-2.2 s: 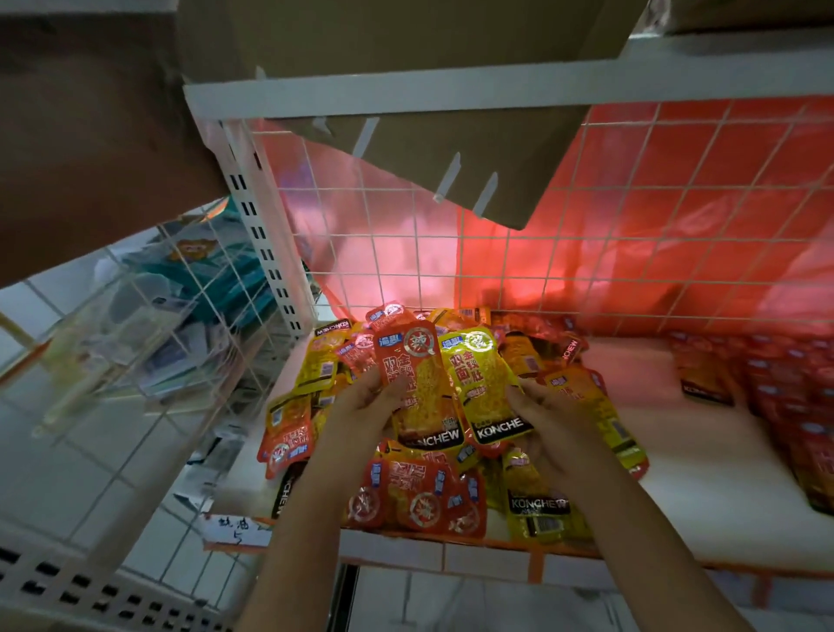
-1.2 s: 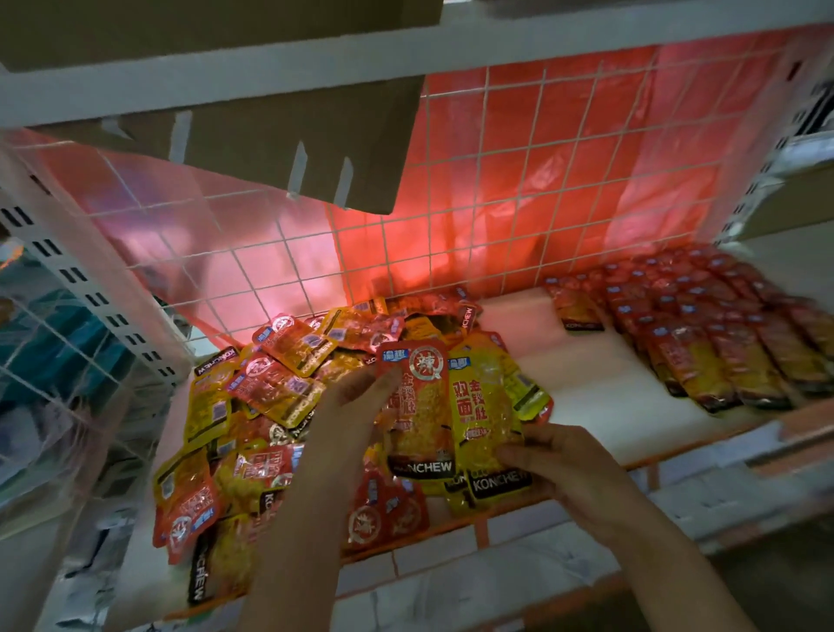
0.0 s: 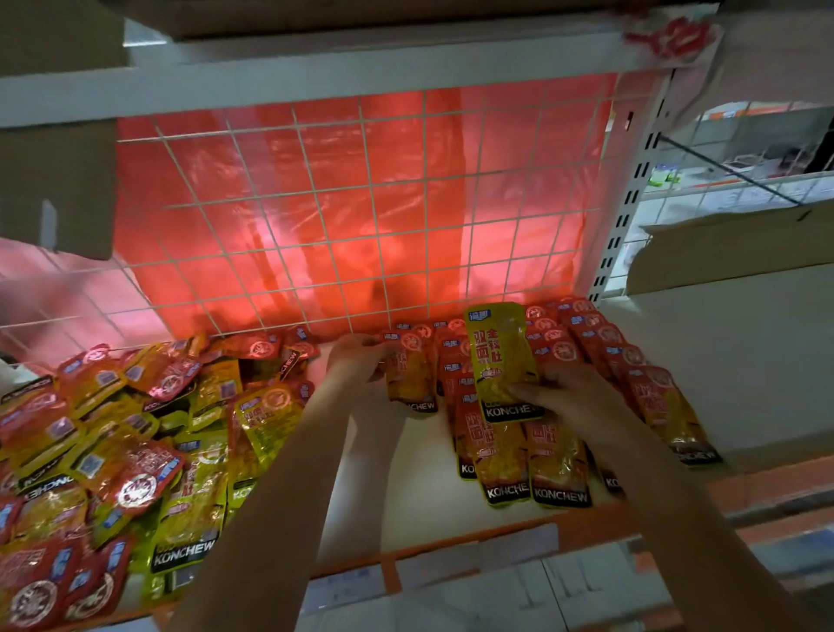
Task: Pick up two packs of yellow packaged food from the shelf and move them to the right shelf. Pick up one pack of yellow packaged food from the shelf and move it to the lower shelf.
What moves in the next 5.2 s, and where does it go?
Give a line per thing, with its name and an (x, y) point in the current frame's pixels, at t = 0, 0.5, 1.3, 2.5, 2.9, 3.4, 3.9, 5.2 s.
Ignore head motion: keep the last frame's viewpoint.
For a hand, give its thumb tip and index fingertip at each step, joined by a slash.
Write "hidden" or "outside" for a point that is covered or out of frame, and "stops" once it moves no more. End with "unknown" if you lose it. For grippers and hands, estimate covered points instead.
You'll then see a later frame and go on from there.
all-yellow snack pack: (502, 361) (492, 346) (491, 345) outside outside outside outside outside
left hand: (400, 343)/(394, 345) (409, 347)/(409, 347) (410, 337)/(387, 353) outside outside outside outside outside
right hand: (507, 386)/(501, 380) (499, 371)/(499, 372) (497, 367)/(506, 376) outside outside outside outside outside

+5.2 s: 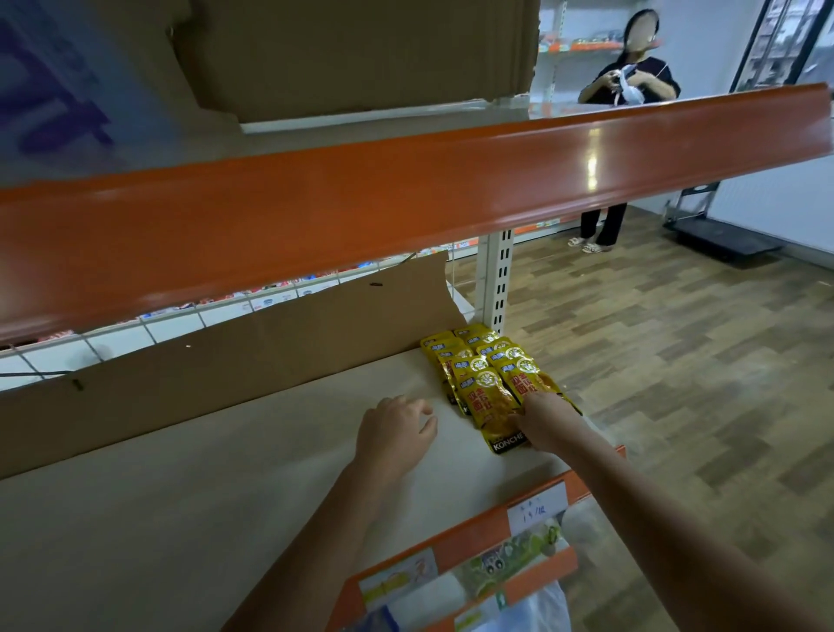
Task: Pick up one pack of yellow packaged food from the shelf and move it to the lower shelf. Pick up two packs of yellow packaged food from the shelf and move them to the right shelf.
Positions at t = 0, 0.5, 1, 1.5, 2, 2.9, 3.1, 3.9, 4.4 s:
left hand: (432, 407)/(427, 401) (419, 412)/(414, 403) (319, 425)/(301, 402) outside unknown
right hand: (522, 413)/(528, 423) (518, 400)/(523, 407) (368, 402)/(372, 370) (77, 549)/(74, 514) outside outside outside outside outside

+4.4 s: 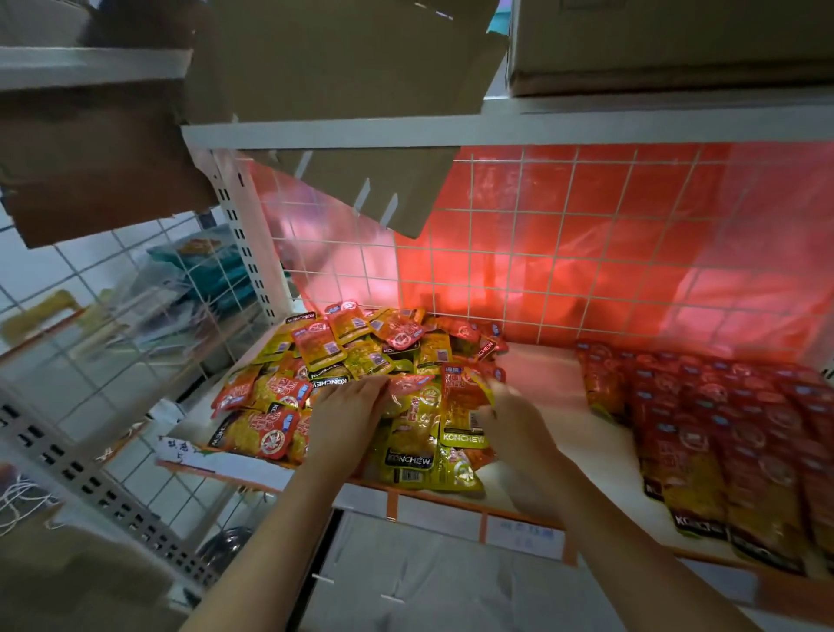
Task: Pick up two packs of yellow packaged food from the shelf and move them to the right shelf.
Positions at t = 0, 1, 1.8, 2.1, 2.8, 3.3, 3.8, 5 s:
red-topped yellow snack pack: (397, 392) (460, 444) (485, 446) (504, 441) (605, 425) (611, 397) (617, 397) (616, 388)
all-yellow snack pack: (477, 395) (531, 447) (557, 443) (572, 445) (717, 466) (723, 413) (704, 392) outside
left hand: (390, 392)/(385, 393) (444, 431)/(447, 429) (471, 406)/(480, 399) (493, 403)/(501, 404) (599, 388)/(600, 386) (614, 368)/(603, 364) (604, 368)/(607, 363) outside/(828, 419)
right hand: (486, 405)/(478, 382) (528, 443)/(498, 434) (552, 482)/(542, 470) (568, 484)/(577, 495) (709, 507)/(696, 498) (715, 443)/(707, 444) (704, 425)/(695, 424) outside

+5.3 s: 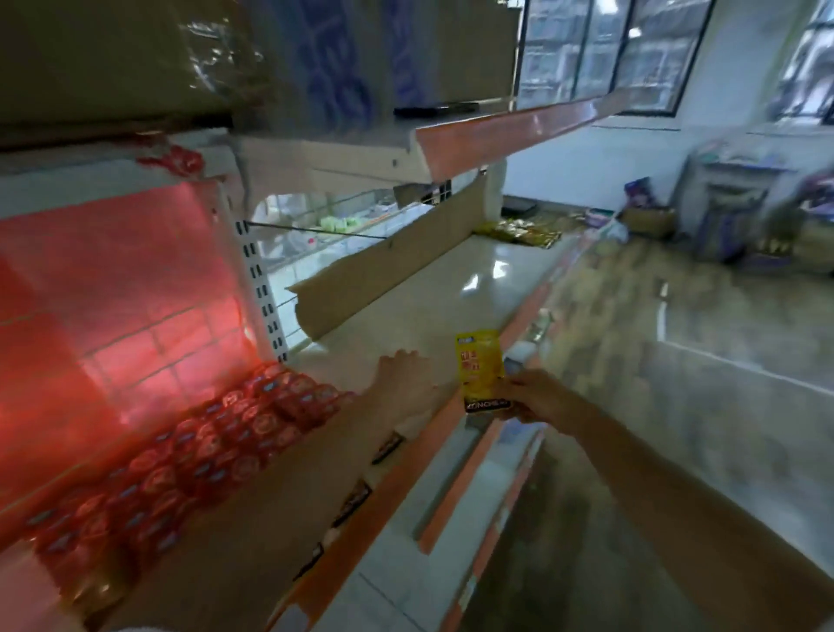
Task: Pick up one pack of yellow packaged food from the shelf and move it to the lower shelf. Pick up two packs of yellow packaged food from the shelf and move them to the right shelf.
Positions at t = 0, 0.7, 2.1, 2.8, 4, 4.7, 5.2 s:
all-yellow snack pack: (481, 371) (623, 289) (546, 240) (546, 240) hidden hidden hidden
left hand: (444, 380)/(427, 368) (579, 291)/(564, 285) (516, 237)/(506, 240) (520, 238)/(508, 239) (467, 402)/(425, 421) outside outside
right hand: (486, 388)/(491, 400) (631, 301)/(634, 308) (555, 242)/(559, 243) (551, 242)/(565, 238) (463, 381)/(425, 387) outside outside

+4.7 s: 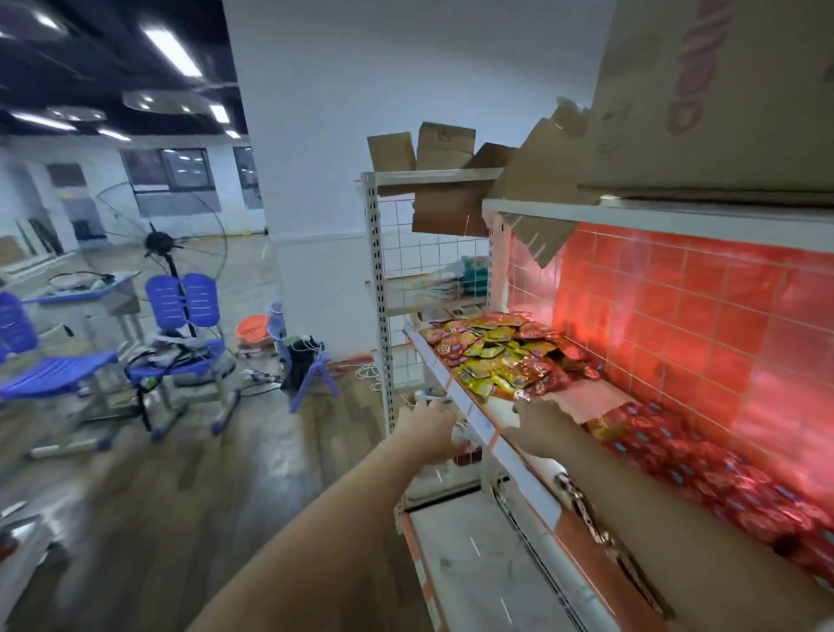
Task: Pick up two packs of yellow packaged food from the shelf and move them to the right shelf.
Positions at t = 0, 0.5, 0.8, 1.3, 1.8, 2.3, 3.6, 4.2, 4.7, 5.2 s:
red-topped yellow snack pack: hidden hidden hidden (528, 371) (524, 366) (522, 357) (508, 352) (511, 352) (504, 358) (502, 359)
left hand: (468, 437)/(449, 418) (460, 367)/(451, 360) (462, 341)/(465, 339) (469, 342)/(467, 336) (479, 349)/(480, 333) (485, 344)/(478, 340) (471, 349)/(475, 345) (467, 332)/(470, 335) (467, 329)/(468, 337) (474, 329)/(475, 337)
right hand: (506, 423)/(519, 406) (506, 377)/(516, 375) (514, 368)/(524, 360) (517, 373)/(540, 369) (504, 364)/(541, 363) (520, 360)/(518, 357) (492, 361)/(506, 345) (497, 362)/(507, 347) (492, 362)/(503, 359) (492, 371)/(493, 369)

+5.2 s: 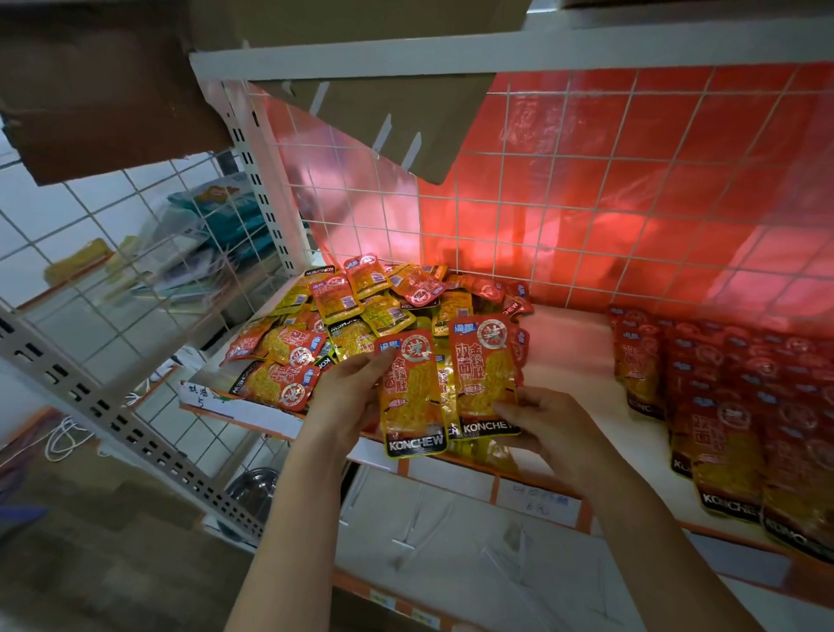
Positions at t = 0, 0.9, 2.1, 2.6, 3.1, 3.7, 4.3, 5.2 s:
red-topped yellow snack pack: (410, 394) (519, 384) (633, 386) (626, 363) (642, 357) (647, 355) (647, 355) hidden
red-topped yellow snack pack: (486, 375) (594, 396) (696, 427) (652, 402) (646, 414) (645, 407) (653, 414) hidden
left hand: (397, 350)/(402, 359) (500, 342)/(499, 360) (621, 352)/(617, 348) (621, 351)/(617, 349) (622, 354)/(621, 352) (629, 352)/(621, 351) (617, 323)/(613, 321) (374, 308)/(366, 299)
right hand: (490, 406)/(485, 401) (600, 426)/(603, 435) (710, 445)/(712, 476) (667, 422)/(700, 458) (656, 438)/(684, 465) (648, 426)/(674, 442) (677, 379)/(705, 371) (504, 328)/(497, 311)

